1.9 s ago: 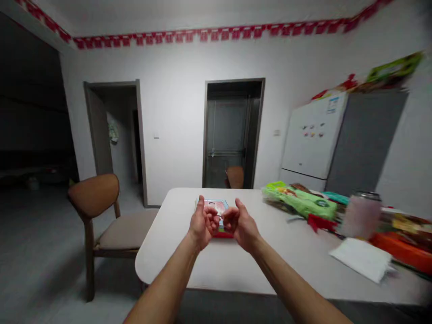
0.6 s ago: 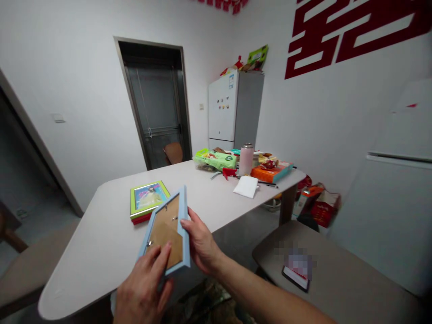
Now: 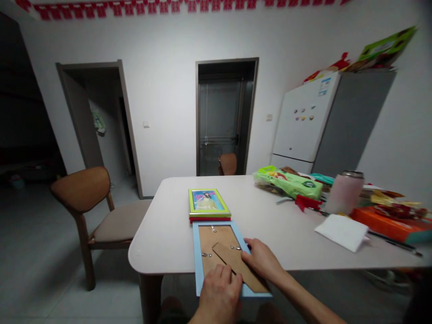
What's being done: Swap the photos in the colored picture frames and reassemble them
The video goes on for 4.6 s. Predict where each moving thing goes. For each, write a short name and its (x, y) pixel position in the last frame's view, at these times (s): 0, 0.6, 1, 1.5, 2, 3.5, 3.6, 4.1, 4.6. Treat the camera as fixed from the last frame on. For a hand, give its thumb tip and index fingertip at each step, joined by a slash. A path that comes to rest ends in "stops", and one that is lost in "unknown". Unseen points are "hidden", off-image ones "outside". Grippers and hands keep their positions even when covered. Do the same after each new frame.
brown backing board of the blue frame: (224, 255) (219, 256) (218, 253) (215, 255) (216, 257) (172, 250) (172, 251) (165, 251) (165, 251)
pink portrait photo with cream back: (220, 250) (220, 250) (220, 250) (220, 250) (220, 250) (220, 250) (220, 250) (225, 247) (196, 241)
left hand: (239, 303)/(244, 279) (221, 303)/(200, 250) (219, 300)/(200, 249) (219, 300)/(198, 250) (220, 302)/(198, 251) (156, 247)/(155, 235) (155, 248)/(153, 236) (201, 259)/(198, 238) (185, 240)/(187, 223)
right hand: (246, 251)/(241, 243) (231, 245)/(226, 238) (201, 250)/(201, 253) (228, 281)/(221, 281) (214, 232)/(212, 234) (234, 241)/(233, 232) (241, 246)/(239, 235) (245, 237)/(243, 224) (243, 237)/(242, 223)

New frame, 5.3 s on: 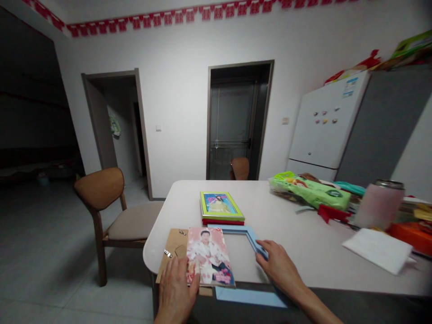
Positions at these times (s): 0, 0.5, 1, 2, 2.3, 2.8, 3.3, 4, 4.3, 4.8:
brown backing board of the blue frame: (177, 252) (177, 252) (177, 252) (177, 252) (177, 252) (177, 252) (177, 252) (185, 254) (182, 248) (230, 252)
pink portrait photo with cream back: (209, 257) (207, 236) (235, 242) (236, 251) (233, 253) (229, 255) (235, 264) (238, 254) stops
left hand: (193, 272)/(191, 261) (215, 263)/(215, 239) (224, 243)/(212, 231) (230, 272)/(229, 260) (233, 276)/(232, 270) (244, 319)/(233, 262) (242, 318)/(231, 264) (178, 286)/(180, 257) (167, 266)/(170, 251) (221, 277)/(217, 249)
right hand: (259, 253)/(255, 242) (217, 232)/(211, 224) (255, 240)/(247, 228) (247, 255)/(243, 252) (242, 254)/(237, 249) (225, 247)/(224, 243) (223, 236)/(224, 236) (193, 262)/(193, 253) (188, 267)/(185, 247) (251, 271)/(237, 251)

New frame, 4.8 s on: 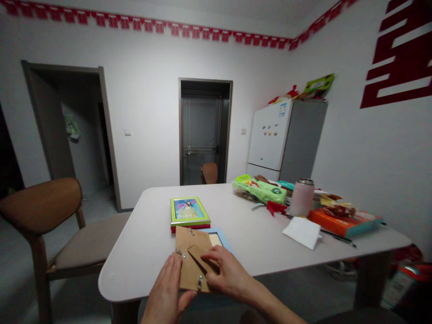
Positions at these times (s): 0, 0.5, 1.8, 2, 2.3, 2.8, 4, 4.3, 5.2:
light blue picture frame: (220, 239) (220, 239) (199, 266) (199, 265) (199, 266) (198, 265) (199, 267) (198, 266) (202, 272)
brown backing board of the blue frame: (194, 258) (207, 256) (200, 264) (198, 263) (198, 264) (198, 263) (199, 260) (202, 255) (202, 270)
left hand: (186, 287)/(182, 257) (200, 285)/(198, 270) (204, 314)/(197, 293) (202, 312)/(195, 294) (202, 315)/(194, 295) (200, 315)/(192, 296) (199, 321)/(191, 298) (199, 321)/(191, 298) outside/(209, 286)
right hand: (212, 273)/(201, 256) (219, 273)/(211, 265) (218, 261)/(212, 259) (214, 292)/(203, 289) (205, 286)/(202, 288) (207, 297)/(198, 296) (191, 264)/(188, 265) (186, 265)/(185, 275) (211, 232)/(209, 233)

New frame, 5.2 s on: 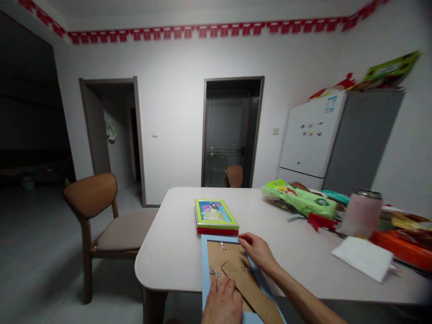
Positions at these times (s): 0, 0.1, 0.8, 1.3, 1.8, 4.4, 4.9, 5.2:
light blue picture frame: (234, 280) (234, 280) (288, 252) (287, 253) stops
lime green picture frame: (215, 213) (215, 213) (215, 213) (215, 213) (214, 214) hidden (221, 269) (223, 270)
left hand: outside/(241, 296) outside/(243, 294) (283, 282)/(268, 250) (281, 284)/(273, 260) unknown
right hand: (241, 238)/(238, 240) (252, 241)/(248, 241) (304, 247)/(296, 241) unknown

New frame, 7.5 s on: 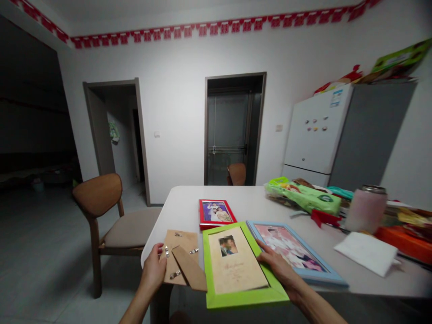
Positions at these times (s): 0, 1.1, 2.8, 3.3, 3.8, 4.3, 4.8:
blue photo of woman in yellow dress with cream back: (236, 259) (201, 258) (236, 259) (237, 258) (234, 260) (228, 262) (238, 260)
left hand: (163, 256)/(164, 245) (178, 269)/(176, 257) (226, 290)/(220, 264) (227, 296)/(226, 271) (232, 294)/(236, 278) (198, 302)/(197, 262) (186, 284)/(187, 262)
right hand: (257, 258)/(255, 241) (260, 265)/(255, 254) (247, 249)/(237, 243) (252, 249)/(242, 243) (248, 250)/(244, 250) (228, 251)/(226, 243) (204, 274)/(198, 253)

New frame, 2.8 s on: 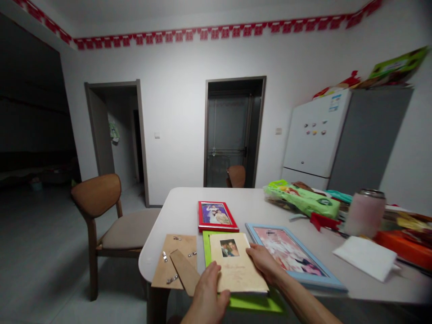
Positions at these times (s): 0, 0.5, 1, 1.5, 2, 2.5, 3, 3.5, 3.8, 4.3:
brown backing board of the green frame: (177, 262) (177, 262) (177, 262) (175, 262) (188, 255) (236, 269) (235, 266) (236, 269) (238, 268) (234, 260)
left hand: (224, 294)/(219, 267) (226, 299)/(225, 274) (231, 298)/(235, 281) (196, 305)/(195, 264) (184, 286)/(186, 264) (234, 296)/(230, 286) (237, 315)/(230, 281) (238, 311)/(229, 278) (237, 312)/(229, 278) (234, 314)/(228, 280)
right hand: (246, 252)/(236, 246) (251, 252)/(241, 246) (247, 253)/(243, 253) (226, 254)/(225, 245) (203, 276)/(197, 255) (255, 285)/(242, 271) (250, 261)/(244, 258) (251, 270)/(241, 262) (242, 296)/(235, 298) (223, 263)/(218, 266)

